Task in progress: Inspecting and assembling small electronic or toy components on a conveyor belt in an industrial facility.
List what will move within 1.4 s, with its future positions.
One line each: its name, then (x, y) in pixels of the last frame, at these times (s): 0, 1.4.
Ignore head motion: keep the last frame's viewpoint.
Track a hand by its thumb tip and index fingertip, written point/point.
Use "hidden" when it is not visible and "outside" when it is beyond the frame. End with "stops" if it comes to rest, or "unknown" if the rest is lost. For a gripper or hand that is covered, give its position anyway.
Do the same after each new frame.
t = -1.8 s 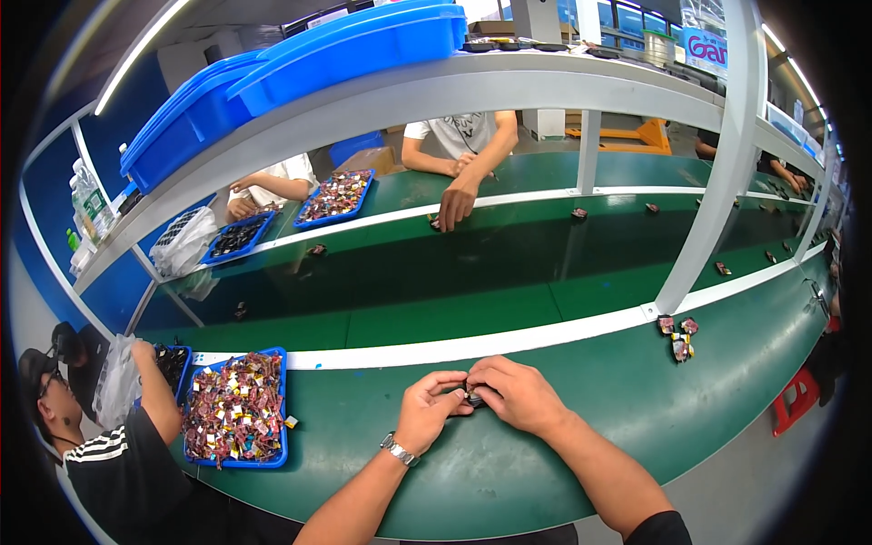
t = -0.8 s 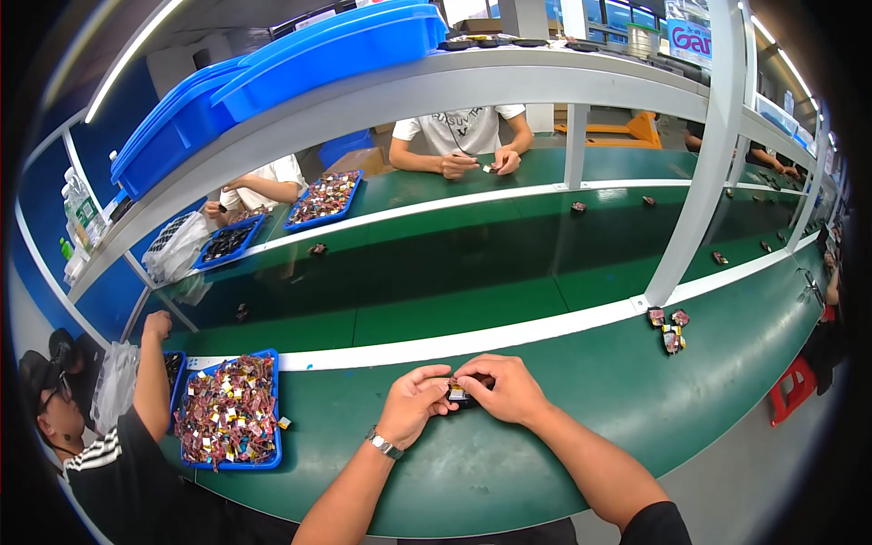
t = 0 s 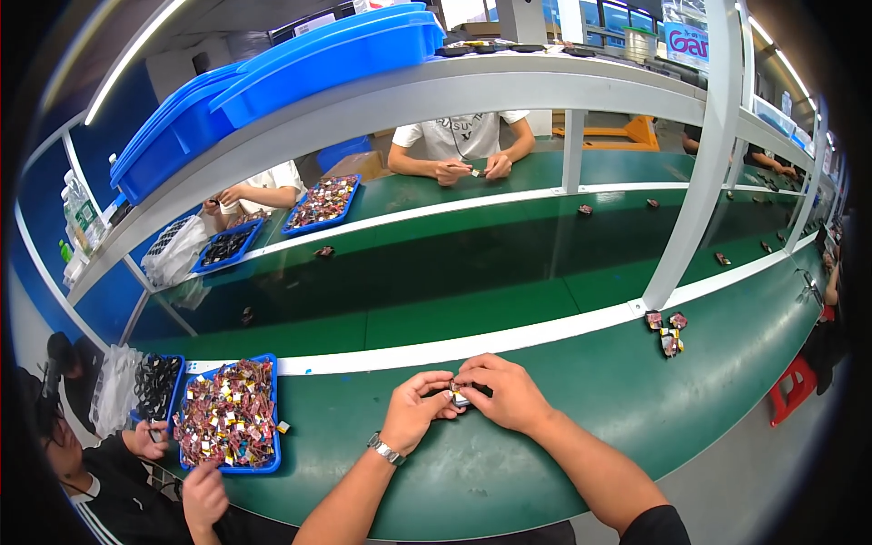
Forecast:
small black plastic housing with circuit board and battery: (461, 395) (647, 418)
right hand: (466, 391)/(460, 380) (645, 422)/(654, 407)

